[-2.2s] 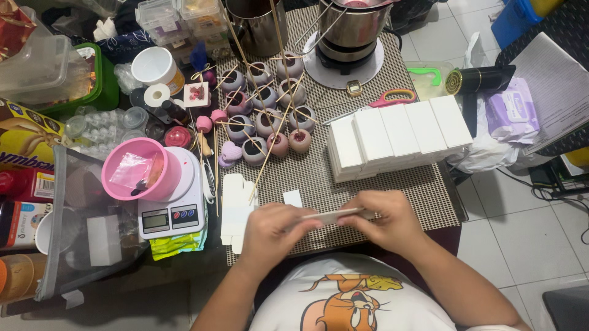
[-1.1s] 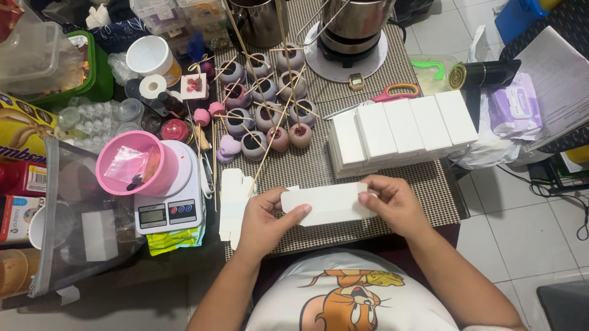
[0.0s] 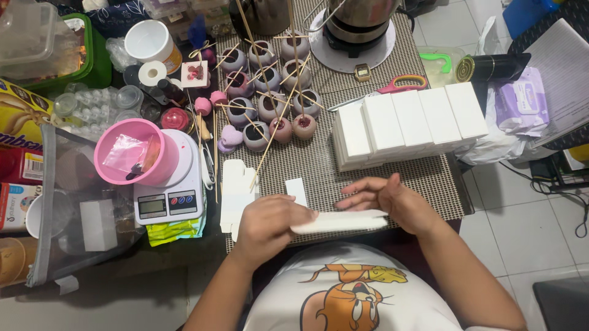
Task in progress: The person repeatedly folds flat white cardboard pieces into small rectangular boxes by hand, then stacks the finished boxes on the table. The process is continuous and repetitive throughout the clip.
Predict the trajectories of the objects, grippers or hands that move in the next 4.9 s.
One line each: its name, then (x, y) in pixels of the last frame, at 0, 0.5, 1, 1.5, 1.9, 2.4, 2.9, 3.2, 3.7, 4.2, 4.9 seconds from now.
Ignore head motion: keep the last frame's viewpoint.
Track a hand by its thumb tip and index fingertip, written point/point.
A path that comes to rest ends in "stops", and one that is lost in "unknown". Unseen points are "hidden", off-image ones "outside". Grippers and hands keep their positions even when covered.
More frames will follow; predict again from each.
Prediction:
white cardboard box: (339, 222) (341, 205) (335, 220) (346, 224) (361, 193) (339, 198) (318, 201) (312, 202) (313, 200) (318, 203) (318, 203)
white cardboard box: (383, 121) (383, 121) (383, 121) (383, 121) (383, 121) (383, 121) (383, 121) (383, 121) (383, 121) (385, 126) (353, 185)
small white paper band: (295, 191) (295, 191) (295, 191) (295, 191) (299, 198) (304, 204) (308, 204) (308, 204) (308, 203) (309, 201) hidden
left hand: (297, 224)/(309, 217) (315, 247)/(295, 171) (324, 209)/(307, 178) (328, 239)/(328, 184) (301, 221)/(302, 173) (308, 225)/(311, 177) (309, 225)/(316, 177) (309, 226)/(316, 176) (315, 237)/(312, 174) (324, 218)/(319, 176) (329, 229)/(314, 169)
right hand: (392, 179)/(347, 193) (362, 208)/(359, 191) (341, 229)/(343, 220) (357, 229)/(356, 220) (379, 196)/(376, 187) (355, 202)/(365, 179) (327, 216)/(328, 190) (324, 220)/(320, 191) (342, 220)/(344, 191) (382, 179)/(380, 103) (363, 219)/(334, 162)

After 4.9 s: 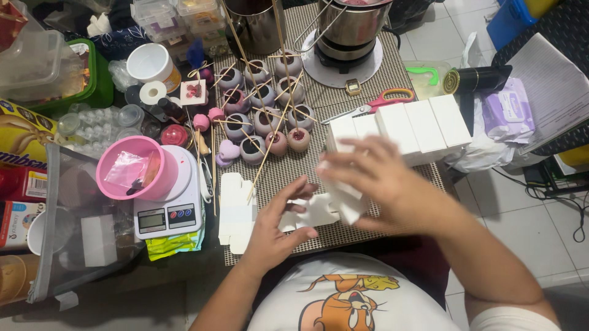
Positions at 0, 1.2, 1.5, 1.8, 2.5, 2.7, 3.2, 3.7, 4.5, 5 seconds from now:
white cardboard box: (342, 191) (306, 209) (307, 209) (307, 210) (304, 210) (299, 216) (297, 214) (301, 218) (305, 215) (308, 212)
left hand: (320, 235)/(304, 177) (312, 221)/(306, 193) (306, 219)/(308, 194) (307, 221)/(309, 196) (306, 225)/(307, 198) (311, 234)/(291, 190) (289, 235)/(276, 193) (309, 232)/(302, 203) (309, 228)/(313, 201) (309, 221)/(312, 198)
right hand: (352, 223)/(321, 170) (332, 219)/(325, 192) (334, 219)/(326, 193) (334, 217)/(326, 192) (336, 213)/(328, 188) (343, 210)/(331, 193) (334, 216)/(325, 199) (332, 221)/(325, 200) (327, 224)/(318, 197) (323, 223)/(319, 190)

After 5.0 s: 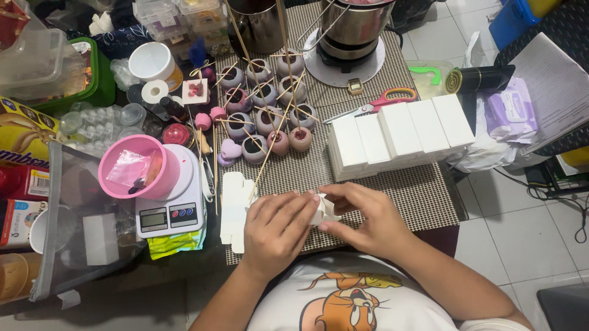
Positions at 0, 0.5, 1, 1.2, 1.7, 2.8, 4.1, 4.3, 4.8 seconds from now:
white cardboard box: (311, 211) (307, 214) (316, 222) (317, 221) (315, 216) (288, 194) (318, 220) (322, 223) (334, 217)
left hand: (311, 220)/(315, 197) (312, 224)/(310, 196) (310, 234)/(319, 204) (313, 232)/(320, 203) (327, 238)/(316, 194) (293, 215)/(278, 181) (315, 240)/(317, 202) (320, 244)/(322, 208) (329, 233)/(329, 229)
right hand: (326, 222)/(322, 189) (342, 209)/(333, 185) (344, 214)/(329, 206) (342, 212)/(336, 197) (338, 222)/(335, 217) (325, 219)/(334, 203) (342, 221)/(333, 205) (352, 216)/(341, 210) (336, 224)/(336, 201)

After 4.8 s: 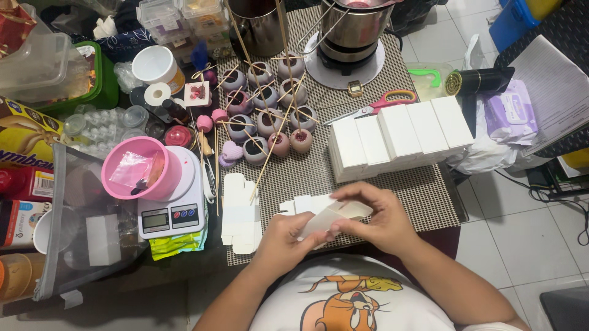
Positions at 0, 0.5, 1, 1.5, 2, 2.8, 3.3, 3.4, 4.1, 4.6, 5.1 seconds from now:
white cardboard box: (333, 218) (329, 211) (324, 204) (322, 203) (328, 232) (326, 220) (325, 223) (325, 224) (328, 225) (325, 226) (320, 228)
left hand: (328, 235)/(329, 230) (319, 223)/(316, 219) (309, 212)/(305, 211) (307, 211)/(300, 214) (299, 235)/(312, 228) (311, 220)/(316, 208) (310, 220)/(308, 211) (311, 222)/(310, 212) (311, 216)/(309, 211) (310, 216)/(308, 209) (313, 216)/(313, 211)
right hand: (335, 225)/(335, 202) (348, 206)/(351, 198) (346, 201)/(346, 191) (348, 207)/(344, 188) (347, 223)/(332, 218) (338, 223)/(335, 207) (346, 216)/(342, 215) (347, 217)/(344, 217) (354, 216)/(351, 212) (350, 214)/(348, 201) (340, 247)/(337, 224)

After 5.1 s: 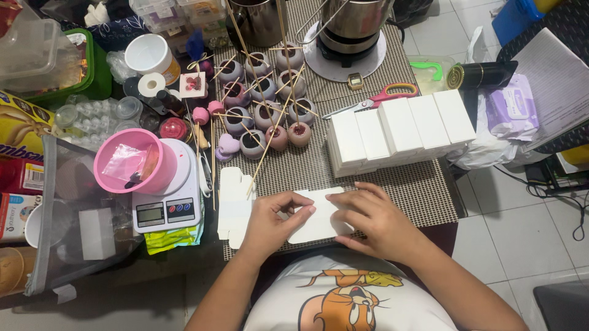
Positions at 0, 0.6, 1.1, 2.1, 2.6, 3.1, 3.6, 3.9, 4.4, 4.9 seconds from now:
white cardboard box: (318, 222) (322, 220) (352, 206) (339, 204) (319, 205) (313, 206) stops
left hand: (311, 210)/(311, 205) (310, 207)/(309, 194) (300, 234)/(296, 190) (290, 225)/(289, 184) (289, 229)/(288, 181) (290, 232)/(290, 173) (299, 233)/(289, 176) (296, 232)/(290, 192) stops
right hand: (338, 241)/(336, 218) (344, 240)/(344, 216) (366, 225)/(372, 204) (355, 224)/(345, 202) (336, 227)/(323, 202) (329, 230)/(315, 204) (319, 232)/(310, 191) (334, 231)/(328, 189) (342, 221)/(341, 178) (339, 229)/(336, 189)

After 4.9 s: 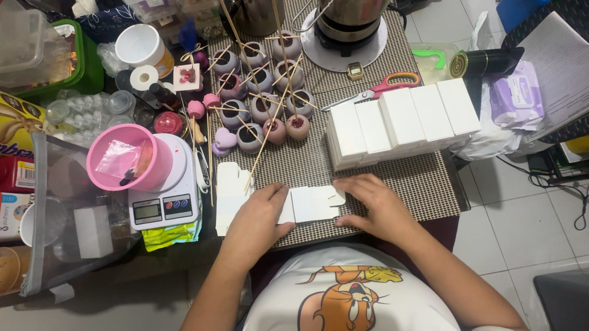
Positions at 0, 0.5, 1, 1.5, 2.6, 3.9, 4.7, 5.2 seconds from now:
white cardboard box: (403, 116) (403, 116) (403, 116) (401, 121) (304, 211) (308, 205) stops
left hand: (290, 227)/(286, 187) (292, 233)/(287, 188) (309, 224)/(295, 174) (317, 222)/(310, 178) (309, 233)/(293, 196) (309, 216)/(313, 190) (304, 214)/(308, 188) (305, 225)/(312, 195)
right hand: (338, 225)/(336, 185) (339, 224)/(336, 184) (373, 199)/(374, 168) (401, 168)/(376, 92) (330, 246)/(321, 178) (335, 213)/(327, 188) (337, 204)/(331, 181) (337, 222)/(333, 183)

